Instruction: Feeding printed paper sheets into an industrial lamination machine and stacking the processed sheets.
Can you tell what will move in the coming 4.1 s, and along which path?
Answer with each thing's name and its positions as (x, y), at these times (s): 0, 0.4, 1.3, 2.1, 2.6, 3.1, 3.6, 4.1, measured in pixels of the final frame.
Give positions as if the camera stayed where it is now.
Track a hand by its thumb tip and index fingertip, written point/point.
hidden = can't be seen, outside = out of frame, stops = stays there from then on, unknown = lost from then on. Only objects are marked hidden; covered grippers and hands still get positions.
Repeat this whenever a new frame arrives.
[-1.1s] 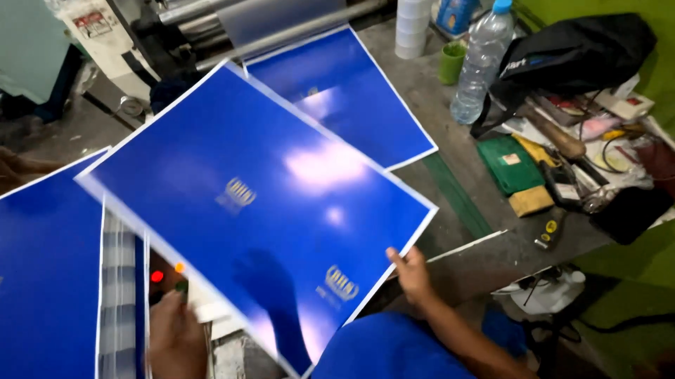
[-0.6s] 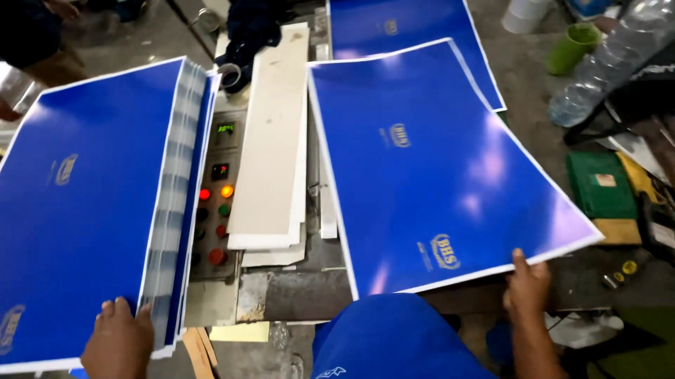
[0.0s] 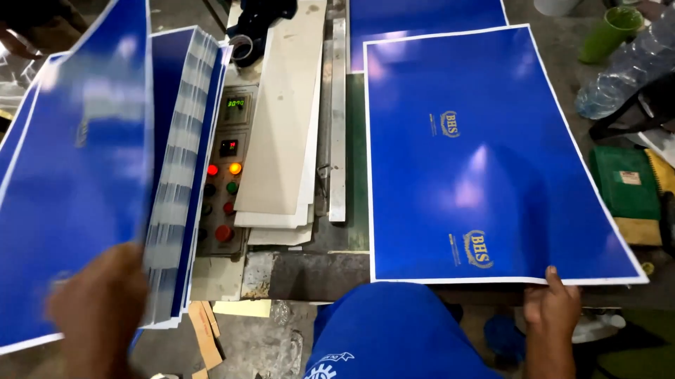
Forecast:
blue printed BHS sheet: (480, 160) (459, 165) (420, 20) stops
blue printed BHS sheet: (79, 174) (126, 209) (179, 218) (380, 156) (442, 159) (447, 166) (456, 173) (460, 161)
blue printed BHS sheet: (167, 68) (167, 68) (167, 68) (167, 68) (167, 68) (154, 140) (140, 217) (148, 214)
left hand: (140, 267)/(141, 270) (231, 238)/(229, 238) (315, 227)/(315, 218) (229, 237)/(219, 221) (134, 297)/(113, 295) unknown
right hand: (549, 268)/(558, 255) (530, 271)/(540, 258) (449, 250)/(448, 237) (465, 247)/(465, 243) (524, 258)/(525, 251) (523, 269)/(525, 263) (531, 277)/(534, 270) (533, 268)/(536, 260)

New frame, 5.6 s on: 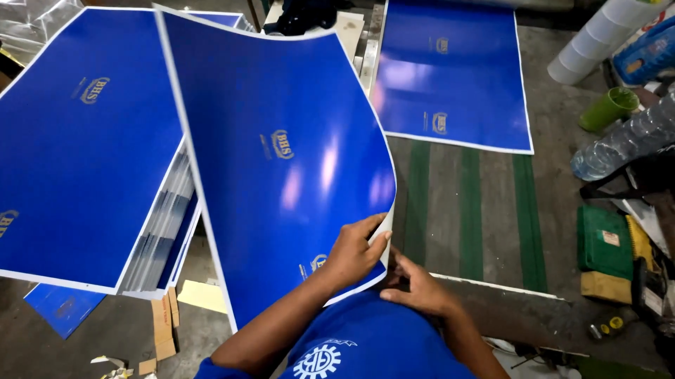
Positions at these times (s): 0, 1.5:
blue printed BHS sheet: (285, 168) (471, 164)
left hand: (388, 233)/(389, 214) (147, 231)/(102, 231)
right hand: (384, 289)/(386, 245) (534, 281)/(541, 273)

